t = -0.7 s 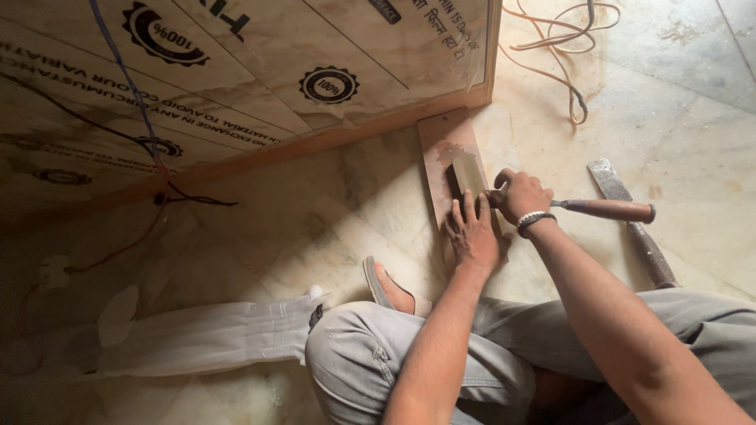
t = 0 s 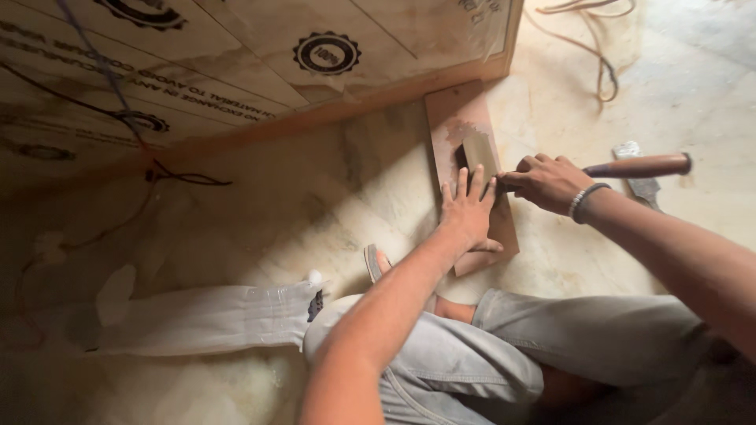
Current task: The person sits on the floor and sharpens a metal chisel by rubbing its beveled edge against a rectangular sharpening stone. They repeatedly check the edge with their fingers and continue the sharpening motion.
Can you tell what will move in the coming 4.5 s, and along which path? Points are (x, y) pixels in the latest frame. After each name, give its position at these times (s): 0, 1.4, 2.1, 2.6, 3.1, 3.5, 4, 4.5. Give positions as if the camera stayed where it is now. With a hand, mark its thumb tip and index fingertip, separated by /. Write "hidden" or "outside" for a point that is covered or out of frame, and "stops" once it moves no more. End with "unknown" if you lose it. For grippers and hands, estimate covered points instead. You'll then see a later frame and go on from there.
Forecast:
metal chisel with brown wooden handle: (588, 172) (587, 179) (581, 165) (588, 180) (577, 187) (579, 195) (578, 180) (568, 161)
left hand: (501, 251)/(491, 176) (504, 251)/(492, 177) (503, 240)/(486, 168) (509, 248)/(490, 180) (499, 246)/(482, 188) (493, 255)/(480, 189) (490, 245)/(481, 178) (487, 236)/(476, 163)
right hand: (517, 195)/(499, 179) (515, 191)/(498, 184) (511, 188)/(494, 180) (514, 197)/(499, 186) (503, 196)/(492, 184) (503, 199)/(491, 192) (503, 189)/(491, 182) (497, 179)/(486, 174)

